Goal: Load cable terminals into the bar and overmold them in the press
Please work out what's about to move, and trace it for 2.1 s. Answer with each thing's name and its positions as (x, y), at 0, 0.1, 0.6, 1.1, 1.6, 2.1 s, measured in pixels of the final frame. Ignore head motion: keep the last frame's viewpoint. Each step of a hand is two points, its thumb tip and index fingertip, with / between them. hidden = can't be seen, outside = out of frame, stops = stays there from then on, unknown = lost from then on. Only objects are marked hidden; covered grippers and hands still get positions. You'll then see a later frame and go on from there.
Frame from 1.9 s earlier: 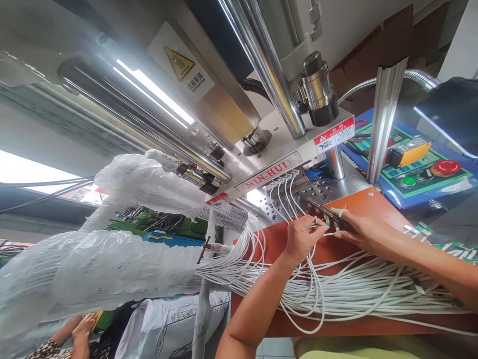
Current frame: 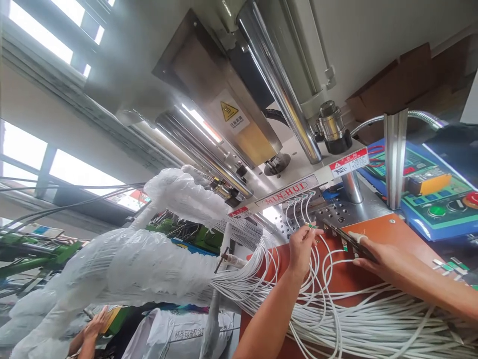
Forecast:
small bunch of white cables with terminals: (324, 284) (324, 284) (329, 292) (329, 293) (329, 291) (328, 287)
left hand: (314, 229)/(319, 236) (313, 228)/(319, 237) (335, 244)/(338, 243) (336, 242)/(338, 245) (335, 241)/(335, 235) (322, 230)/(324, 227)

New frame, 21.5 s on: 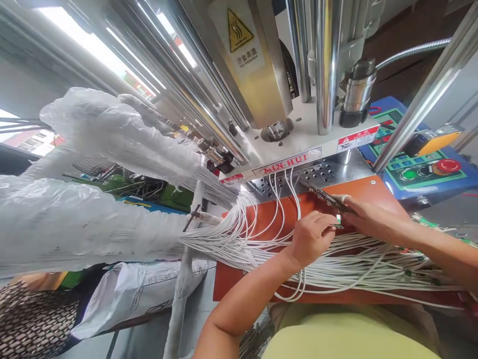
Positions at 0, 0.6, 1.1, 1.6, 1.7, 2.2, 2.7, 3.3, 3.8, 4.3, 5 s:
small bunch of white cables with terminals: (302, 277) (304, 280) (304, 278) (305, 273) (307, 272) (307, 262) (306, 264) (308, 267) (306, 258) stops
left hand: (330, 228)/(339, 227) (331, 226)/(340, 224) (330, 226)/(338, 224) (333, 222)/(336, 217) (333, 218)/(336, 213) (320, 203)/(324, 209) (328, 215)/(326, 213) (320, 216)/(330, 215) (327, 213)/(326, 208) (317, 206)/(310, 208) (317, 207)/(310, 208)
right hand: (344, 215)/(346, 215) (344, 216)/(339, 213) (344, 216)/(332, 203) (338, 223)/(335, 212) (335, 222)/(337, 213) (336, 220)/(331, 205) unknown

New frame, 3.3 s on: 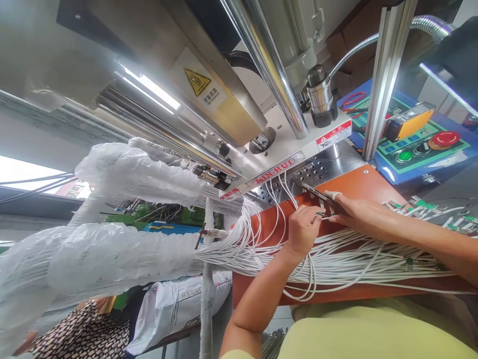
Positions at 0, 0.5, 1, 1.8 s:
small bunch of white cables with terminals: (310, 266) (307, 257) stops
left hand: (316, 214)/(325, 212) (320, 211)/(319, 206) (305, 207)/(303, 209) (307, 208)/(303, 208)

